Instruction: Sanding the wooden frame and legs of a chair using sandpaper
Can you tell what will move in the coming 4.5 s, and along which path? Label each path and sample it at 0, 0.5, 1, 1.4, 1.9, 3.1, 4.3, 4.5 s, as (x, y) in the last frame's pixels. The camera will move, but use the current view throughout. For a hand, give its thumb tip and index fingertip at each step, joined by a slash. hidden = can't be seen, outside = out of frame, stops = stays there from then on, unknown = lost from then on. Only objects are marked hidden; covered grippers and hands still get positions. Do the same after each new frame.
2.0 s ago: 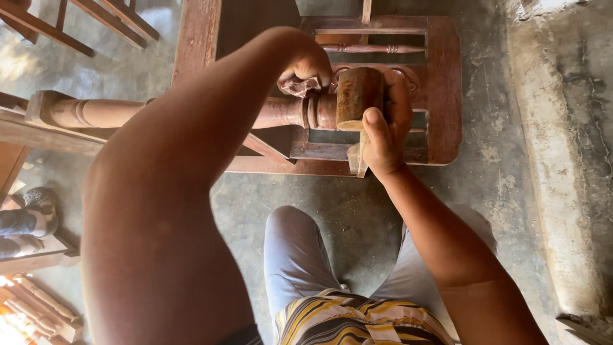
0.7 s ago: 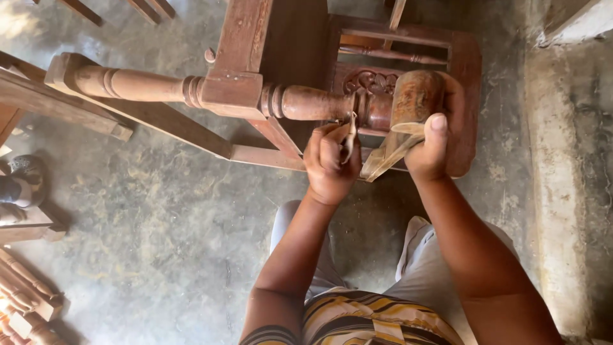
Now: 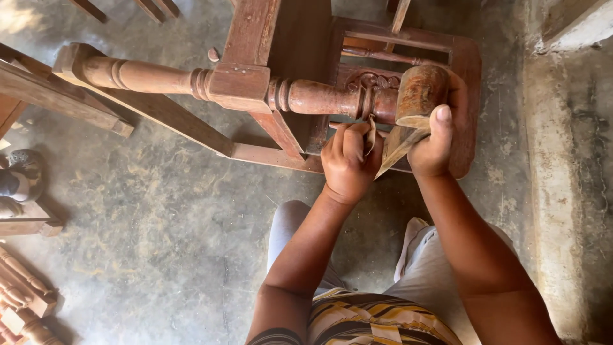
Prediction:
worn maroon and cream sandpaper: (370, 135) (386, 96) (379, 120) (378, 115) (382, 105) (354, 142) (358, 96) (353, 84)
left hand: (371, 128)/(367, 130) (384, 100)/(377, 89) (381, 123)/(372, 108) (378, 125)/(372, 112) (380, 111)/(374, 98) (356, 138)/(352, 136) (371, 77)/(366, 75) (367, 63)/(361, 63)
right hand: (429, 108)/(420, 72) (447, 105)/(435, 65) (444, 103)/(435, 64) (442, 104)/(432, 66) (443, 119)/(427, 80) (433, 105)/(432, 69) (434, 104)/(428, 65) (433, 109)/(426, 68)

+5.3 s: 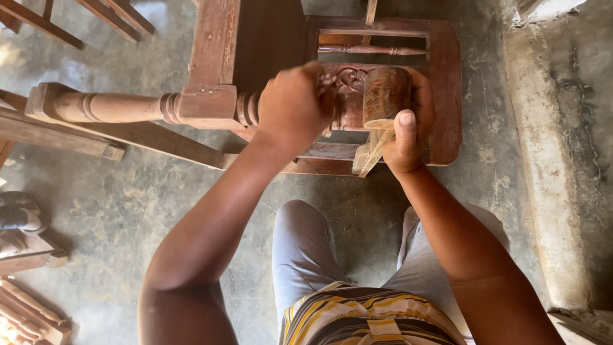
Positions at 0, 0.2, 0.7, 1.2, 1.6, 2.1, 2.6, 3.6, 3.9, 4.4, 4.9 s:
worn maroon and cream sandpaper: (328, 94) (335, 89) (338, 99) (317, 149) (320, 157) (346, 131) (347, 138) (345, 96) (344, 84) (342, 154) (362, 146)
left hand: (327, 90)/(322, 96) (328, 73)/(333, 78) (341, 88)/(329, 92) (317, 146)/(315, 143) (316, 139)/(317, 144) (339, 123)/(339, 117) (338, 124)/(337, 120) (345, 106)/(355, 112) (345, 90)/(357, 102) (341, 134)/(343, 137) (356, 131)/(359, 129)
right hand: (404, 113)/(395, 70) (405, 110)/(396, 68) (406, 116)/(395, 74) (402, 113)/(393, 76) (406, 110)/(393, 72) (400, 120)/(379, 82) (403, 118)/(388, 78) (427, 127)/(412, 85) (430, 123)/(415, 79) (427, 129)/(412, 82) (417, 123)/(401, 84)

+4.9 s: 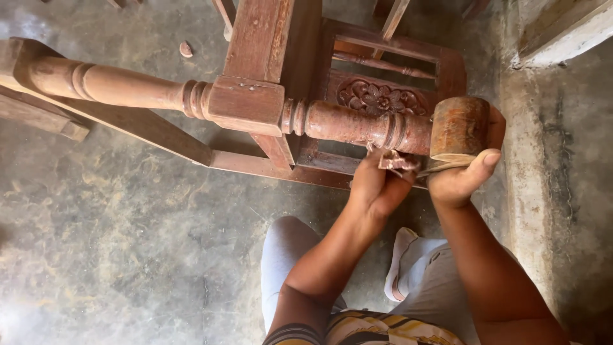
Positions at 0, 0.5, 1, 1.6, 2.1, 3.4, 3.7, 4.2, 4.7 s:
worn maroon and cream sandpaper: (395, 160) (400, 99) (398, 92) (374, 184) (393, 177) (411, 208) (420, 208) (368, 189) (385, 115)
left hand: (390, 144)/(395, 142) (405, 108)/(414, 118) (394, 102)/(404, 105) (374, 165)/(380, 171) (403, 156)/(404, 149) (421, 231)/(420, 189) (406, 214)/(409, 205) (400, 213)/(391, 191) (388, 136)/(372, 139)
right hand: (496, 154)/(471, 106) (496, 154)/(480, 104) (493, 148)/(469, 95) (489, 145)/(474, 96) (487, 148)/(484, 98) (409, 195)/(408, 185) (399, 214)/(419, 176) (394, 184)/(394, 180) (450, 165)/(475, 143)

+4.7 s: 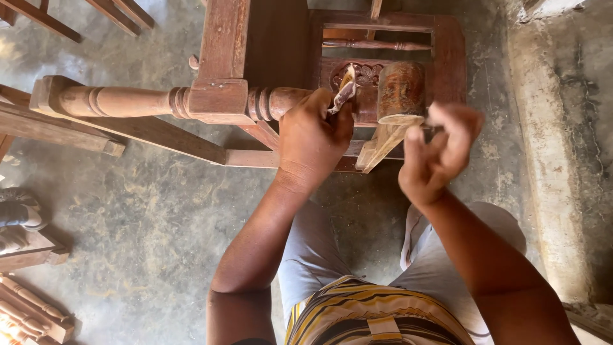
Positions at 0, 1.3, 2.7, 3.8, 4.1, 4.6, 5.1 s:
worn maroon and cream sandpaper: (344, 90) (367, 57) (361, 77) (334, 79) (354, 94) (339, 121) (355, 106)
left hand: (349, 109)/(336, 113) (360, 85)/(352, 89) (363, 103)/(357, 100) (361, 74)/(352, 79) (366, 69)/(362, 80) (348, 130)/(347, 136) (360, 119)/(356, 121)
right hand: (408, 126)/(428, 103) (406, 108)/(416, 65) (412, 108)/(418, 62) (404, 114)/(418, 61) (407, 111)/(415, 59) (406, 114)/(419, 74) (417, 122)/(426, 79)

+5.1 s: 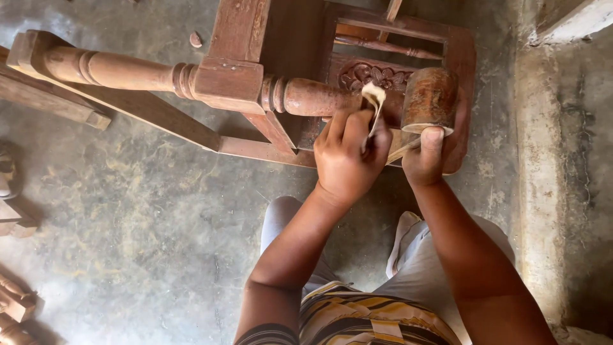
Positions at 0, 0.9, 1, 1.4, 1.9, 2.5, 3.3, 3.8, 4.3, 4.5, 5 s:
worn maroon and cream sandpaper: (374, 103) (365, 140) (359, 139) (359, 137) (375, 64) (388, 51) (387, 89) (367, 66) (366, 72) (355, 67) (365, 78)
left hand: (377, 119)/(372, 121) (367, 129)/(370, 138) (365, 128)/(364, 134) (363, 125)/(362, 128) (384, 85)/(390, 71) (383, 80)/(381, 78) (366, 90)/(392, 68) (395, 86)/(417, 70) (398, 105)/(413, 91) (403, 86)/(412, 75) (403, 111)/(418, 94)
right hand: (435, 129)/(449, 84) (435, 132)/(441, 82) (434, 130)/(437, 82) (431, 130)/(431, 87) (435, 130)/(436, 88) (433, 113)/(437, 77) (445, 115)/(435, 72) (453, 120)/(431, 88) (452, 117)/(428, 90) (456, 115)/(433, 82) (463, 112)/(449, 70)

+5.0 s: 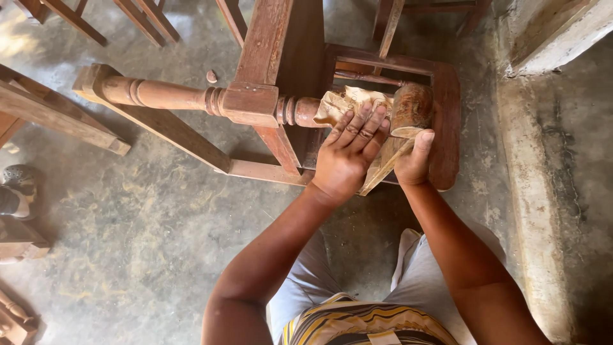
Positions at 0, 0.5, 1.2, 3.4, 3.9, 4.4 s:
worn maroon and cream sandpaper: (350, 107) (359, 121) (326, 125) (260, 126) (388, 99) (497, 64)
left hand: (380, 132)/(390, 119) (380, 99)/(386, 109) (346, 140)/(355, 132) (262, 146)/(261, 117) (360, 89)/(375, 68) (455, 40)/(463, 11)
right hand: (430, 134)/(419, 102) (431, 137)/(413, 114) (427, 137)/(410, 105) (433, 121)/(414, 91) (449, 98)/(411, 81) (513, 53)/(506, 67)

